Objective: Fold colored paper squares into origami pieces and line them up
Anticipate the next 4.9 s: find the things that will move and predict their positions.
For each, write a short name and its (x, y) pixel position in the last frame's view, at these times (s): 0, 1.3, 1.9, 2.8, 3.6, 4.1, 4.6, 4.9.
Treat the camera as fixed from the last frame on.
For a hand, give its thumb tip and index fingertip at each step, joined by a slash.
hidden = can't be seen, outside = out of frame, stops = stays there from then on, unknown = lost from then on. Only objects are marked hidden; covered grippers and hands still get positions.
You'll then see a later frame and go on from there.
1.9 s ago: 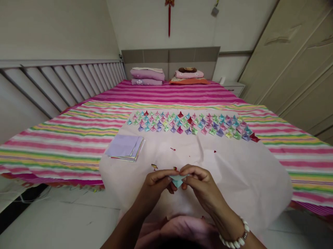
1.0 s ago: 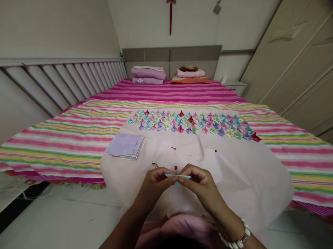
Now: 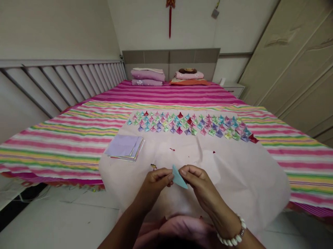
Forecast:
left hand: (174, 175)/(177, 177) (177, 175)/(177, 168) (176, 175)/(176, 169) (176, 168)/(175, 176) (176, 174)/(173, 170) (177, 175)/(171, 174) (179, 176)/(176, 174) (180, 176)/(176, 175)
right hand: (180, 170)/(181, 179) (178, 174)/(176, 172) (179, 176)/(177, 170) (172, 180)/(175, 185) (180, 172)/(177, 165) (178, 176)/(182, 171) (178, 177)/(179, 173) (179, 176)/(180, 174)

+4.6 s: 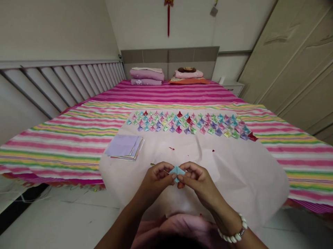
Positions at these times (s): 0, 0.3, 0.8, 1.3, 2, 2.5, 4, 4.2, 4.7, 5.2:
light blue origami piece: (177, 172) (177, 174) (178, 175) (178, 174) (177, 172) (177, 171) (178, 173) (177, 174) (178, 175) (179, 179)
left hand: (178, 175)/(175, 172) (179, 174)/(175, 173) (175, 173)/(176, 171) (178, 175)/(175, 174) (179, 177)/(176, 171) (174, 169)/(176, 177) (177, 175)/(176, 171) (178, 173)/(175, 176) (177, 174)/(177, 173) (175, 175)/(179, 176)
right hand: (177, 176)/(178, 172) (178, 175)/(179, 173) (182, 174)/(181, 172) (181, 175)/(179, 174) (179, 174)/(179, 160) (182, 171)/(182, 152) (180, 174)/(180, 174) (177, 174)/(177, 174) (181, 173)/(181, 171) (181, 175)/(180, 174)

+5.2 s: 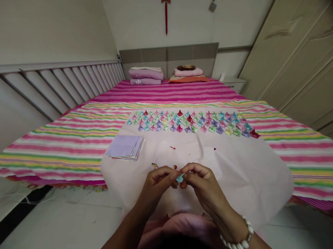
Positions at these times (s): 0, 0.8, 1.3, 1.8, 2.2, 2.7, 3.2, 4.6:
light blue origami piece: (180, 178) (179, 177) (179, 178) (176, 177) (176, 173) (181, 168) (180, 162) (178, 159)
left hand: (177, 175)/(180, 176) (180, 177)/(180, 183) (178, 175)/(179, 185) (175, 169)/(170, 180) (174, 163)/(172, 177) (174, 168)/(176, 165) (178, 161)/(181, 163) (175, 157)/(177, 159)
right hand: (183, 174)/(182, 173) (181, 177)/(182, 164) (178, 178)/(180, 180) (179, 171)/(183, 179) (181, 172)/(179, 169) (185, 164)/(185, 168) (183, 159)/(182, 156) (182, 157)/(181, 158)

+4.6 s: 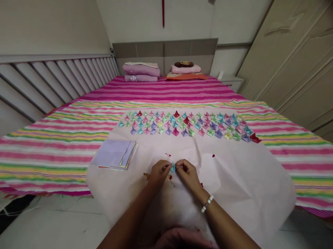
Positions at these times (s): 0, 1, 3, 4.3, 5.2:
light blue origami piece: (173, 168) (173, 168) (125, 131) stops
left hand: (170, 166)/(172, 167) (166, 170)/(173, 169) (125, 130)/(122, 129) (116, 161)/(116, 153) (112, 158)/(97, 145)

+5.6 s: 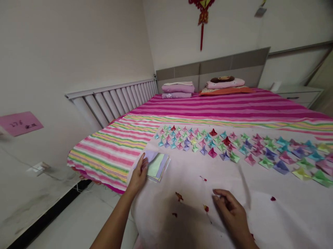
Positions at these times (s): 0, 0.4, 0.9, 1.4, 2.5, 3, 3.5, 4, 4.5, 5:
lavender paper square: (149, 157) (147, 159) (146, 159) (145, 158) (151, 158) (146, 154) (171, 158) (224, 203) (222, 202) (216, 203)
left hand: (147, 166)/(143, 153) (153, 173)/(155, 166) (153, 173)/(154, 166) (155, 175)/(154, 166) (149, 166)/(151, 168) (147, 164)/(147, 159) (165, 172)/(162, 160) (210, 223)/(227, 225) (214, 214)/(217, 201) (199, 197)/(204, 193)
right hand: (215, 195)/(214, 192) (214, 195)/(214, 192) (214, 196)/(214, 193) (215, 196)/(213, 194) (214, 195)/(213, 195) (214, 196)/(213, 195) (217, 195)/(215, 195) (228, 216)/(222, 208) (227, 214)/(225, 220) (241, 224)/(235, 212)

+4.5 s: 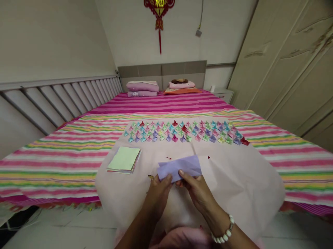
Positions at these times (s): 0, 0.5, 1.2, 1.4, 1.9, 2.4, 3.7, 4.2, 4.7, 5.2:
lavender paper square: (180, 169) (175, 170) (165, 171) (166, 171) (167, 168) (168, 170) (178, 182) (179, 183) (178, 191) (181, 190)
left hand: (171, 173)/(175, 167) (161, 165)/(166, 164) (168, 169)/(171, 166) (169, 171)/(173, 167) (173, 177)/(176, 176) (172, 178)/(175, 176) (173, 183)/(174, 173) (173, 184)/(174, 178) (174, 185)/(175, 184) (174, 182)/(171, 190)
right hand: (179, 170)/(179, 175) (186, 171)/(184, 168) (183, 186)/(175, 175) (183, 185)/(174, 180) (177, 180)/(178, 185) (176, 179)/(181, 185) (180, 173)/(180, 174) (181, 179)/(184, 176) (180, 182)/(183, 183) (185, 167)/(187, 171)

